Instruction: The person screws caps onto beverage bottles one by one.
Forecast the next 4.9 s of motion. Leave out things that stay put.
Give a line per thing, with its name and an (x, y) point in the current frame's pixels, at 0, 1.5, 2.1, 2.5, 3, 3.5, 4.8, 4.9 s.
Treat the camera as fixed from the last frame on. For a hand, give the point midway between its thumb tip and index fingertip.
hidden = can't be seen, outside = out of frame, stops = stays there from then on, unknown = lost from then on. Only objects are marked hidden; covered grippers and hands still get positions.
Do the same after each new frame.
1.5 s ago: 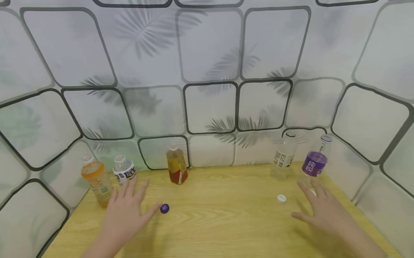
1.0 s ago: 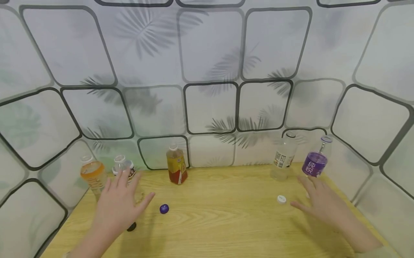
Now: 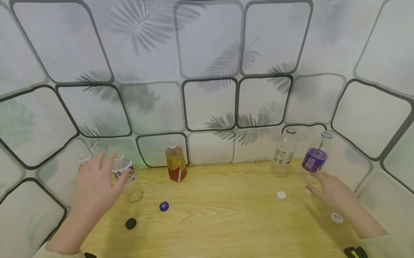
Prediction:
left hand: (122, 161) (74, 161) (85, 168) (89, 171) (95, 173) (97, 174) (98, 180) (99, 180)
right hand: (308, 178) (320, 190) (315, 188) (312, 187) (310, 188) stops

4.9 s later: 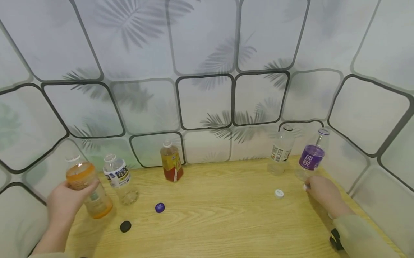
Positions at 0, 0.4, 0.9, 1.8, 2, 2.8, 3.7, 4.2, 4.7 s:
orange-labeled plastic bottle: (89, 186) (96, 184) (121, 173) (161, 165) (170, 164) (198, 177) (214, 191) stops
left hand: (90, 183) (98, 179) (125, 169) (165, 161) (175, 161) (203, 172) (219, 185) (220, 187) (219, 188)

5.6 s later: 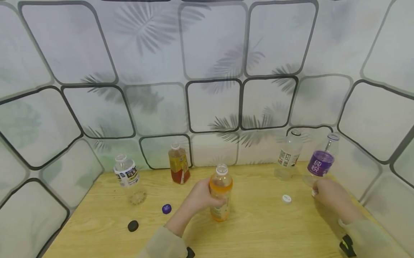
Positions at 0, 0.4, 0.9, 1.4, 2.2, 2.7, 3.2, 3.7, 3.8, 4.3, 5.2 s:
white bottle cap: (314, 193) (309, 186) (301, 181) (290, 174) (273, 157) (260, 154) (243, 154) (232, 158) (229, 159) (223, 162) (220, 165)
right hand: (315, 194) (309, 189) (301, 181) (289, 176) (271, 160) (257, 156) (242, 156) (230, 159) (228, 160) (222, 164) (218, 166)

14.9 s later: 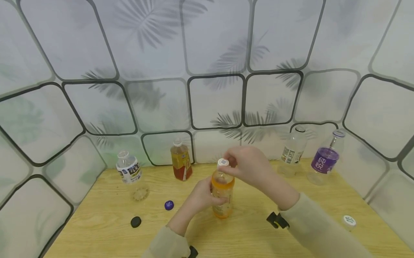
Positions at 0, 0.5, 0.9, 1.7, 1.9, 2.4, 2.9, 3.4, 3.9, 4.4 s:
orange-labeled plastic bottle: (223, 191) (222, 192) (222, 191) (223, 192) (223, 192) (223, 191) (223, 191) (219, 190) (210, 180) (202, 171)
white bottle cap: (223, 163) (223, 163) (224, 164) (223, 164) (223, 164) (224, 165) (223, 165) (218, 163) (208, 154) (199, 146)
left hand: (227, 189) (227, 190) (227, 190) (227, 190) (228, 190) (227, 191) (227, 190) (218, 190) (209, 181) (201, 173)
right hand: (222, 167) (220, 167) (220, 167) (225, 188) (226, 189) (226, 191) (226, 192) (222, 190) (211, 180) (202, 170)

